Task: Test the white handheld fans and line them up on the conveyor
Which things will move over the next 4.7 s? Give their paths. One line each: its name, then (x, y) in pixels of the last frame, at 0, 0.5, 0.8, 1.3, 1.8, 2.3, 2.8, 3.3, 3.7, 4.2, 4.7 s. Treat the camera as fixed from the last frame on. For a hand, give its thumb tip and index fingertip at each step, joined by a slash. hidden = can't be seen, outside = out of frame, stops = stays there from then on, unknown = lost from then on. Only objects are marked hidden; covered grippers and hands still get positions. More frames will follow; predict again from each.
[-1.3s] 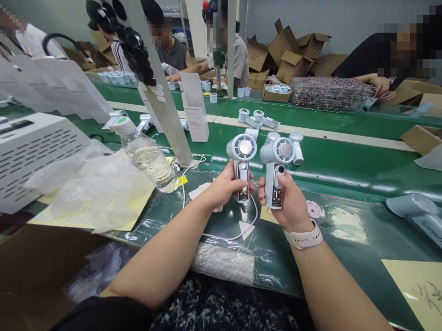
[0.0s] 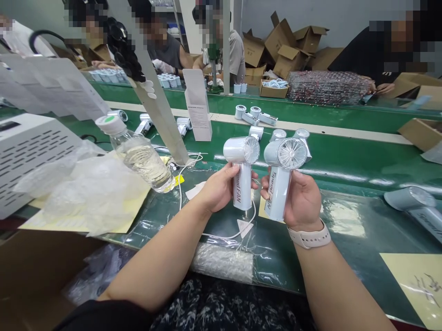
white handheld fan: (242, 169) (237, 162) (236, 162) (243, 167) (237, 161) (240, 166) stops
white handheld fan: (282, 174) (268, 165) (271, 166) (283, 166) (296, 167) (278, 170) (281, 170) (277, 171) (276, 172) (279, 169) (274, 170)
left hand: (243, 163)/(248, 164) (236, 164)/(237, 156) (235, 163)/(235, 157) (244, 170)/(244, 161) (237, 165)/(236, 160) stops
right hand: (291, 168)/(279, 172) (259, 184)/(266, 173) (258, 184)/(267, 175) (283, 166)/(280, 166) (277, 179)/(280, 168) (262, 172)/(269, 169) (264, 176)/(270, 168) (263, 176)/(268, 170) (262, 175)/(266, 170) (262, 168)/(266, 170) (260, 168)/(264, 171)

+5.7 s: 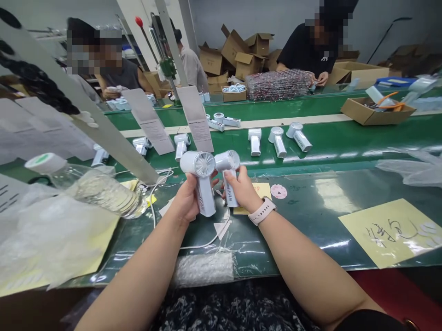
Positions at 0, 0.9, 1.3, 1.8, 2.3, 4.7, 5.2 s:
white handheld fan: (202, 180) (199, 185) (205, 186) (160, 214) stops
white handheld fan: (229, 175) (202, 178) (201, 179) (177, 204) stops
white handheld fan: (278, 141) (285, 142) (298, 136) (161, 228) (175, 207) hidden hidden
white handheld fan: (299, 136) (302, 135) (307, 131) (200, 211) (183, 205) (239, 220) (251, 223)
white handheld fan: (255, 141) (255, 141) (255, 141) (255, 141) (255, 144) (197, 185) (197, 185)
left hand: (191, 171)/(210, 169) (162, 168)/(197, 181) (164, 167)/(201, 184) (144, 229)/(218, 218) (177, 183)/(210, 198) unknown
right hand: (223, 172)/(232, 172) (287, 151)/(299, 148) (297, 138)/(317, 137) unknown

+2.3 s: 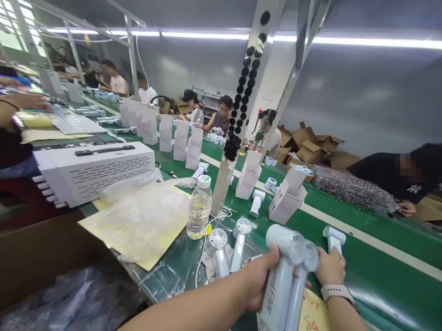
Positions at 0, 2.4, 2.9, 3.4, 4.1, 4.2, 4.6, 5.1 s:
white handheld fan: (282, 271) hidden hidden (248, 312) (270, 312) (271, 312) (269, 308) (268, 305)
white handheld fan: (302, 280) outside outside outside outside outside outside outside
white handheld fan: (334, 241) (261, 247) stops
right hand: (313, 248)/(309, 247) (305, 310)/(301, 293) unknown

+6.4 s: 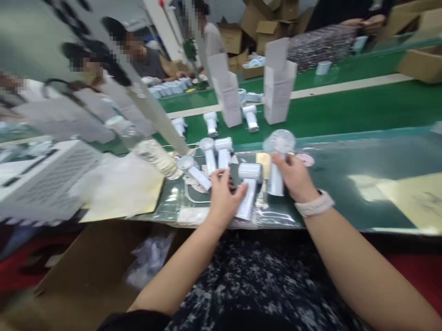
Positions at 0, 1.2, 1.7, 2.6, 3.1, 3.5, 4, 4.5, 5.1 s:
white handheld fan: (278, 160) (277, 165) (274, 164) (294, 164) (289, 164) (287, 163) (282, 163) (280, 164) (286, 170)
translucent plastic bag: hidden (115, 186) (115, 186) (121, 194) (198, 240) (236, 190) (226, 179) (223, 171) (243, 172)
left hand: (249, 185)/(239, 174) (106, 209)/(100, 213) (273, 184)/(267, 186) (137, 214)/(138, 214) (145, 195)/(157, 180) (224, 168)/(229, 157) (231, 200)/(245, 196) (237, 185)/(224, 191) (254, 173)/(250, 181)
right hand: (271, 153)/(276, 165) (273, 156)/(272, 164) (265, 162)/(272, 167) (283, 162)/(281, 160) (277, 161)/(278, 161) (274, 157)/(278, 160) (270, 159)/(275, 162) (268, 161)/(275, 160) (270, 185)/(274, 169)

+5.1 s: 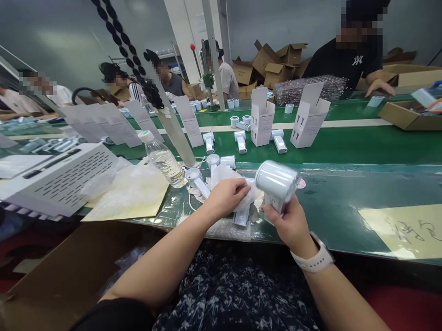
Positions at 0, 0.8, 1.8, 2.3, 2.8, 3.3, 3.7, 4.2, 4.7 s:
white handheld fan: (242, 210) (242, 210) (242, 210) (248, 185) (240, 159) (211, 148) (208, 147) (205, 148) (201, 150)
white handheld fan: (276, 188) (261, 199) (119, 254) hidden hidden hidden hidden hidden hidden
white handheld fan: (279, 141) (279, 141) (279, 141) (290, 136) (287, 139) (219, 141) (219, 140) (216, 140) (214, 142)
translucent plastic bag: (238, 187) (247, 171) (119, 253) hidden hidden hidden hidden hidden hidden
white charging cable: (191, 202) (191, 202) (191, 202) (191, 202) (191, 202) (230, 215) (231, 215) (229, 211) (229, 211)
left hand: (248, 188)/(244, 195) (242, 209)/(260, 195) (109, 194)/(106, 191) (249, 202)/(240, 186) (240, 150)/(250, 155) (203, 142)/(224, 147) (198, 139)/(219, 148) (190, 141)/(218, 155) (185, 141)/(213, 155)
right hand: (260, 200)/(265, 187) (249, 197)/(248, 214) (269, 173)/(267, 171) (289, 157)/(287, 149) (298, 152)/(289, 153) (244, 178)/(241, 177) (232, 181)/(233, 181) (225, 174)/(232, 188) (230, 174)/(232, 185)

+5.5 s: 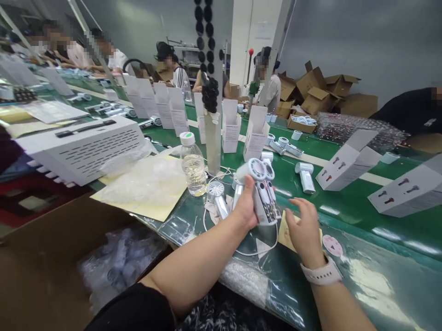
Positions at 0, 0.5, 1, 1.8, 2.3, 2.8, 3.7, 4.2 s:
white handheld fan: (257, 188) hidden hidden (284, 214) (272, 209) (263, 195) (278, 199) (286, 191)
white handheld fan: (269, 187) hidden hidden (302, 220) (303, 217) (292, 197) (298, 191) (319, 202)
white handheld fan: (305, 177) (305, 177) (305, 177) (305, 177) (305, 177) (326, 169) (348, 215) (348, 215)
white wiping cloth: (213, 211) (246, 217) (293, 224) (306, 199) hidden hidden hidden hidden
right hand: (288, 209)/(285, 208) (199, 209)/(195, 209) (317, 203)/(310, 204) (305, 188)/(293, 189) unknown

